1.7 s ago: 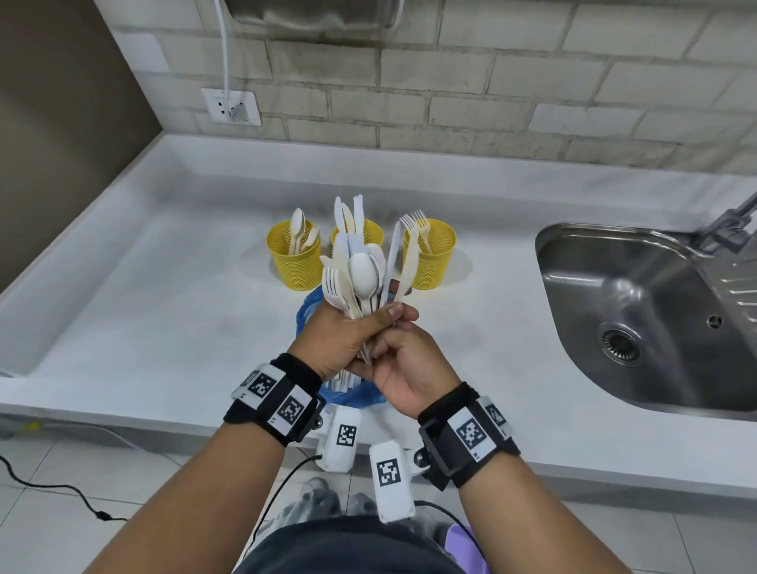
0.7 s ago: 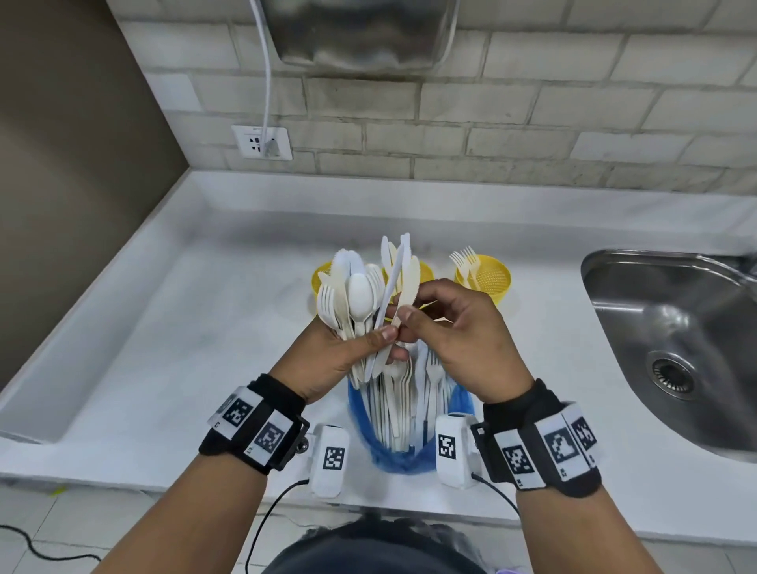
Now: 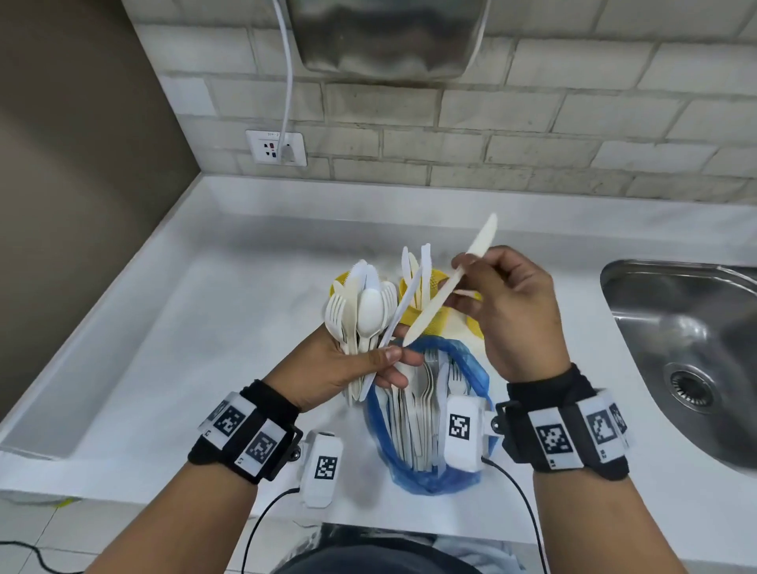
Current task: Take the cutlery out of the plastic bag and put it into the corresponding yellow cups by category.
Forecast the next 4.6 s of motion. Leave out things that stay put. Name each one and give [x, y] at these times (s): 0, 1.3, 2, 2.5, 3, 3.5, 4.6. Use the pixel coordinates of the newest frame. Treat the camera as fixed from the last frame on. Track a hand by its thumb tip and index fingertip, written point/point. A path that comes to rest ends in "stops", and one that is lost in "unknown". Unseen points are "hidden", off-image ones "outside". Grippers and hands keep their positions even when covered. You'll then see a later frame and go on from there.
bunch of white plastic cutlery with spoons: [363, 322] [380, 301] [391, 300] [389, 300] [394, 305] stops
bunch of white plastic knives: [453, 279] [467, 255] [460, 236] [454, 223] [554, 213] [479, 215] [461, 226]
left hand: [395, 346]/[407, 330] [408, 322]/[426, 319] [415, 324]/[421, 324] [412, 322]/[419, 324] [416, 327]/[425, 328] stops
right hand: [466, 261]/[459, 269] [475, 230]/[454, 249] [426, 238]/[426, 248] [433, 227]/[430, 244] [579, 190]/[563, 187] [442, 228]/[445, 240] [432, 248]/[432, 258]

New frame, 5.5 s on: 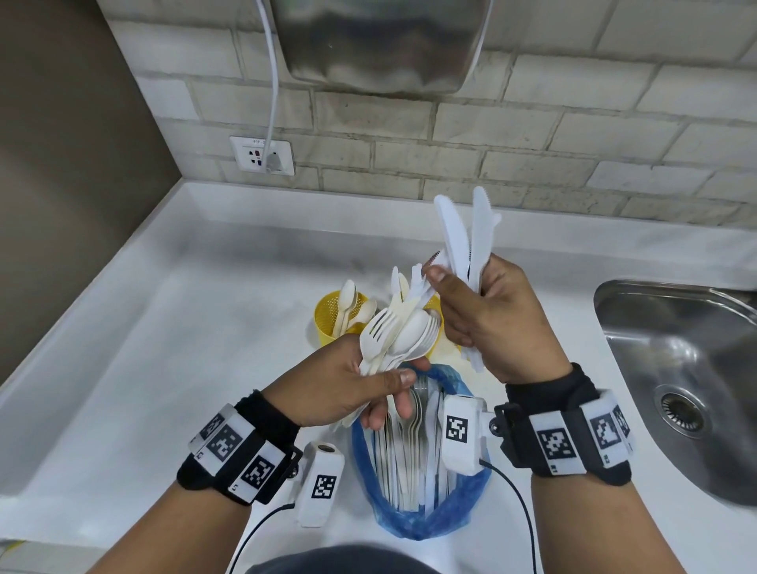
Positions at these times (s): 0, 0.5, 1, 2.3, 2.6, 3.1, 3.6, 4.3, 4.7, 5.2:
bunch of white plastic cutlery with spoons: [392, 338] [390, 336] [390, 336] [386, 333] [389, 333] [398, 340] [369, 331] [354, 369] [345, 362] [341, 355]
bunch of white plastic knives: [468, 254] [530, 266] [576, 225] [475, 243] [454, 255] [542, 267] [593, 284] [422, 335] [428, 321] [526, 309]
left hand: [410, 370]/[422, 366] [410, 365]/[422, 364] [410, 366]/[424, 365] [401, 353]/[417, 354] [406, 353]/[416, 373] [407, 356]/[428, 363] [405, 355]/[389, 376] [386, 328]/[426, 327] [375, 327]/[400, 325] [373, 328]/[376, 342]
right hand: [434, 266]/[432, 282] [534, 239]/[516, 248] [524, 215]/[524, 237] [444, 255]/[425, 270] [427, 275]/[420, 294] [521, 250]/[503, 251] [605, 244]/[580, 268] [366, 316]/[383, 344] [394, 310]/[398, 340] [489, 295]/[476, 313]

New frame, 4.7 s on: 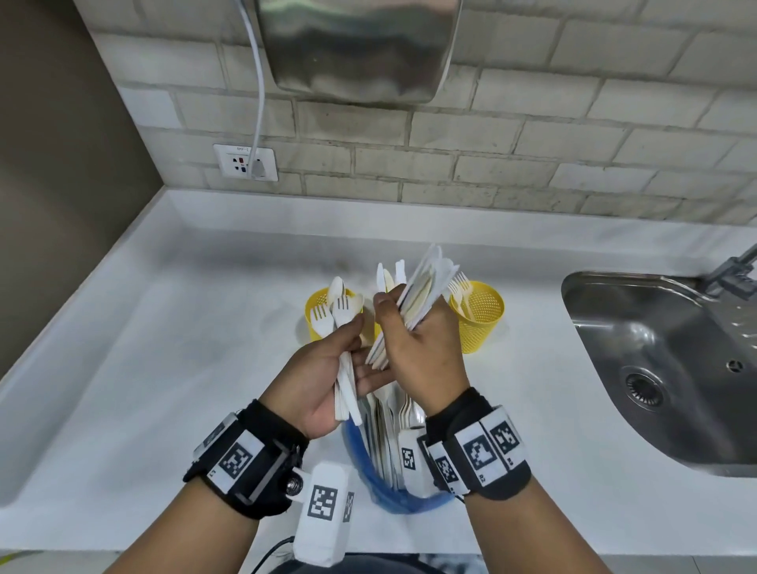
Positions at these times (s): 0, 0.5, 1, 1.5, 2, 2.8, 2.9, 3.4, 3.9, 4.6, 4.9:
bunch of white plastic cutlery with spoons: [339, 349] [336, 341] [363, 317] [357, 320] [360, 324] [337, 331] [338, 332] [350, 335] [345, 330] [361, 326] [360, 327]
bunch of white plastic knives: [416, 299] [498, 288] [424, 273] [395, 282] stops
bunch of white plastic forks: hidden hidden hidden hidden hidden [363, 320] [365, 318] [376, 330] [454, 306] [393, 305] [391, 302]
left hand: [366, 314]/[388, 314] [364, 315]/[368, 328] [380, 322]/[383, 325] [373, 332]/[389, 327] [365, 348]/[388, 323] [338, 350]/[353, 350] [340, 350]/[355, 352] [348, 354]/[364, 354] [340, 347]/[364, 331] [362, 336]/[369, 321] [360, 320]/[365, 313]
right hand: [383, 296]/[388, 324] [467, 281]/[457, 298] [407, 267]/[423, 295] [386, 289]/[405, 302] [411, 270]/[413, 273] [363, 323]/[357, 314] [367, 317]/[359, 313] [378, 317]/[361, 341] [469, 277]/[450, 274] [378, 305]/[371, 312] [369, 309]/[366, 303]

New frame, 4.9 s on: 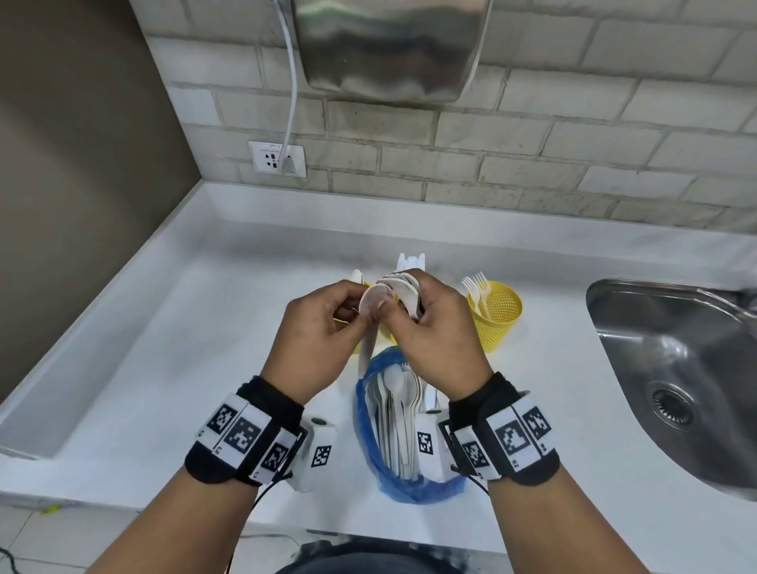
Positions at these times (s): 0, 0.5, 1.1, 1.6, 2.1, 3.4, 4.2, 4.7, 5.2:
bunch of white plastic cutlery with spoons: [373, 314] [344, 263] [356, 292] stops
bunch of white plastic forks: [406, 293] [531, 270] [487, 297] stops
left hand: [374, 308]/[379, 301] [337, 247]/[343, 245] [344, 277]/[346, 259] [361, 317]/[358, 303] [353, 322]/[356, 314] [424, 427]/[396, 426] [405, 423]/[391, 430] [423, 416]/[385, 396] [421, 409]/[387, 389]
right hand: [383, 298]/[381, 291] [548, 251]/[531, 239] [505, 281]/[498, 260] [498, 333]/[491, 318] [490, 334]/[486, 327] [435, 428]/[455, 435] [428, 414]/[443, 420] [432, 413]/[442, 415] [434, 408]/[443, 422]

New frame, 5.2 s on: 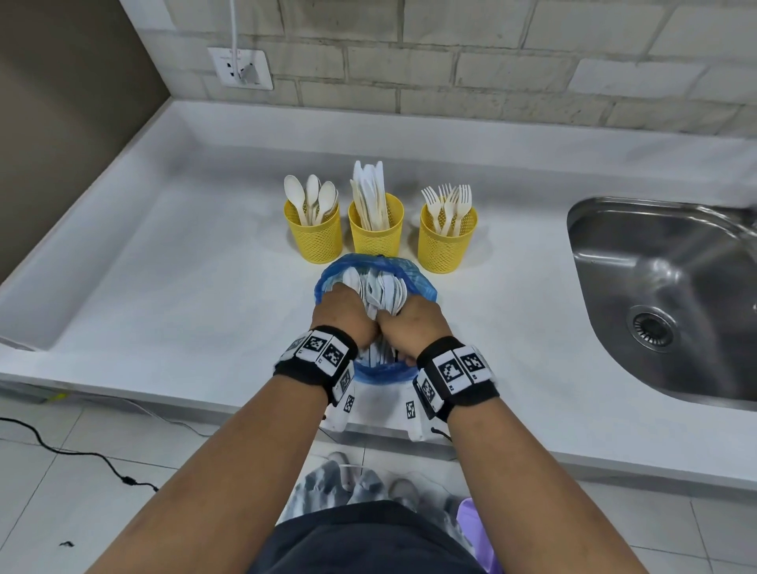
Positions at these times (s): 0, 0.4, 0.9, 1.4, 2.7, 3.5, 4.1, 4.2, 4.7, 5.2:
large bunch of mixed white plastic cutlery: [378, 303] [382, 304] [377, 303] [377, 301] [365, 295] [378, 287] [369, 286] [367, 283] [376, 261] [390, 238]
left hand: [373, 315]/[344, 298] [381, 314]/[358, 310] [396, 334]/[372, 308] [392, 333]/[366, 301] [378, 313]/[381, 300] [388, 313]/[394, 296] [392, 287]/[391, 270] [392, 290]/[390, 254] [405, 256]/[398, 241] [428, 244]/[420, 220]
right hand: [380, 311]/[392, 326] [389, 312]/[395, 330] [386, 313]/[394, 324] [385, 315]/[391, 331] [401, 315]/[407, 330] [392, 303]/[389, 313] [367, 246]/[361, 249] [367, 244]/[357, 229] [411, 227]/[417, 191] [379, 289]/[379, 250]

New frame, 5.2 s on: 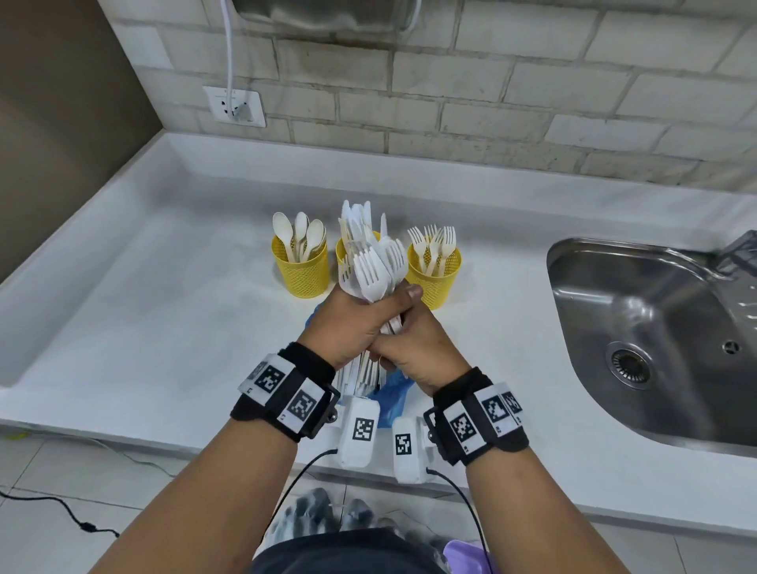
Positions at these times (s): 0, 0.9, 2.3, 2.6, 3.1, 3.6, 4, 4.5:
large bunch of mixed white plastic cutlery: [376, 282] [360, 258] [343, 222] [353, 222] [319, 243] stops
left hand: [413, 290]/[406, 265] [382, 255]/[367, 199] [309, 226]/[311, 228] [299, 203]/[329, 232] [335, 266]/[345, 250] [331, 255]/[332, 252] [330, 264]/[330, 260] [335, 258]/[342, 258]
right hand: [365, 331]/[366, 292] [343, 296]/[347, 271] [289, 225]/[294, 233] [310, 220]/[309, 252] [282, 293]/[291, 300] [272, 303]/[277, 291] [283, 307]/[290, 253] [307, 320]/[301, 283]

